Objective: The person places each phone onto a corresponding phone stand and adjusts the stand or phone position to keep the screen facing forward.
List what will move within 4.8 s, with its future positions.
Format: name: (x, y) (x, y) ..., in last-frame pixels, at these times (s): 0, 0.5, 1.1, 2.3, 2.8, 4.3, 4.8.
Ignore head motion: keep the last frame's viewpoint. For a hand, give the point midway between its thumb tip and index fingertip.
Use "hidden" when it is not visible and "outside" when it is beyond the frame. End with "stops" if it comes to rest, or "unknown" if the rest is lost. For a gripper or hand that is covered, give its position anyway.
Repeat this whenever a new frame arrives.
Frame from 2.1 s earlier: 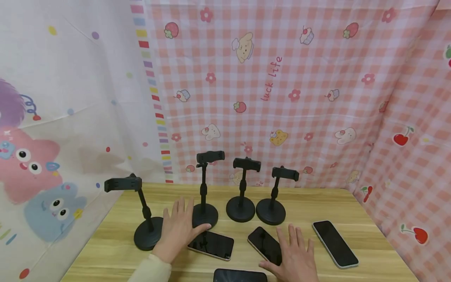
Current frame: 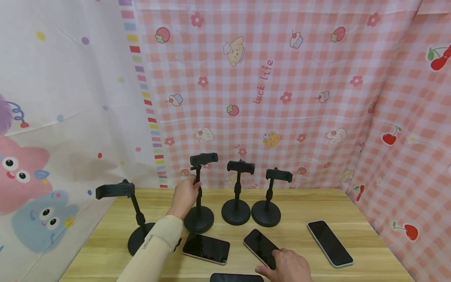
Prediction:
left hand: (200, 181) (201, 181) (201, 182) (191, 174) (191, 166) (196, 165) (195, 165)
right hand: (262, 261) (259, 261) (249, 256) (240, 252) (237, 254) (218, 248) (218, 251)

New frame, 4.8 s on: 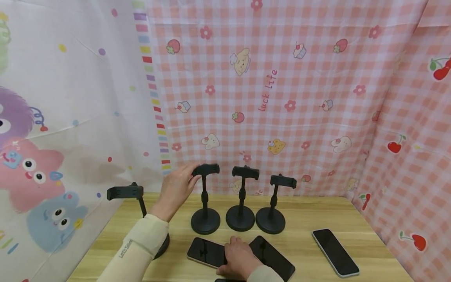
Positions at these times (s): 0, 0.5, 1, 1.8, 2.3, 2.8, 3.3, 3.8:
pink-edged smartphone with black screen: (211, 254) (211, 253) (212, 254) (212, 257) (215, 253) (215, 245) (217, 236) (220, 230)
right hand: (222, 256) (222, 258) (221, 258) (220, 263) (224, 259) (226, 255) (227, 247) (228, 242)

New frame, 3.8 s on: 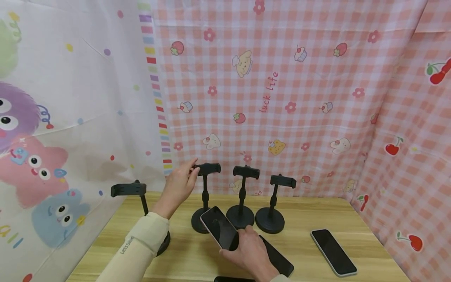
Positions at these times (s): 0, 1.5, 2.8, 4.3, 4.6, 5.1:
pink-edged smartphone with black screen: (221, 229) (221, 205) (214, 185) (209, 175) stops
left hand: (200, 162) (200, 165) (200, 167) (199, 172) stops
right hand: (228, 240) (224, 215) (214, 196) (209, 186) stops

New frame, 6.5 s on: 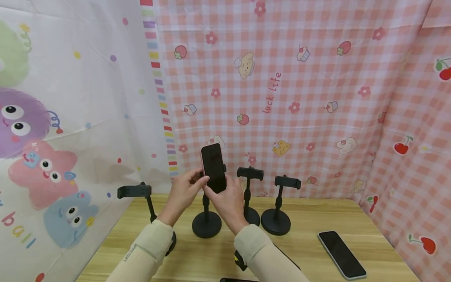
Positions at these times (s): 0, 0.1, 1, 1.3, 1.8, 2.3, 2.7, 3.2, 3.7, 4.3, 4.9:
left hand: (209, 173) (209, 173) (208, 173) (208, 171) (205, 169) (203, 169) (201, 169) (201, 169) (199, 170) (199, 170) (198, 166)
right hand: (210, 179) (211, 178) (211, 178) (212, 178) (211, 178) (210, 179) (210, 179) (215, 172) (218, 167) stops

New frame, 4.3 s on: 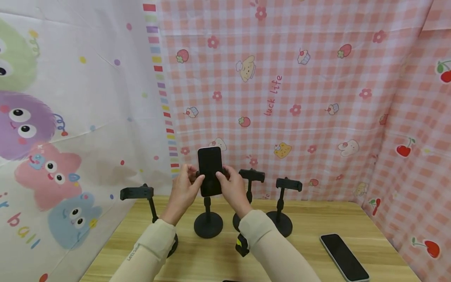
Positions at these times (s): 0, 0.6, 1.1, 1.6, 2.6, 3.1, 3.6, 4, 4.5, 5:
right hand: (219, 167) (217, 167) (216, 168) (215, 169) (216, 167) (215, 166) (216, 170) (218, 170) (218, 171) (221, 178)

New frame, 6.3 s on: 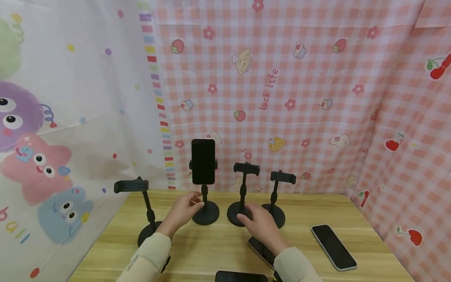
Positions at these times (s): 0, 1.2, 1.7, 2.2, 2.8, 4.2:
left hand: (203, 196) (224, 196) (231, 188) (236, 176) (239, 166) (246, 164)
right hand: (238, 206) (260, 233) (262, 245) (267, 254) stops

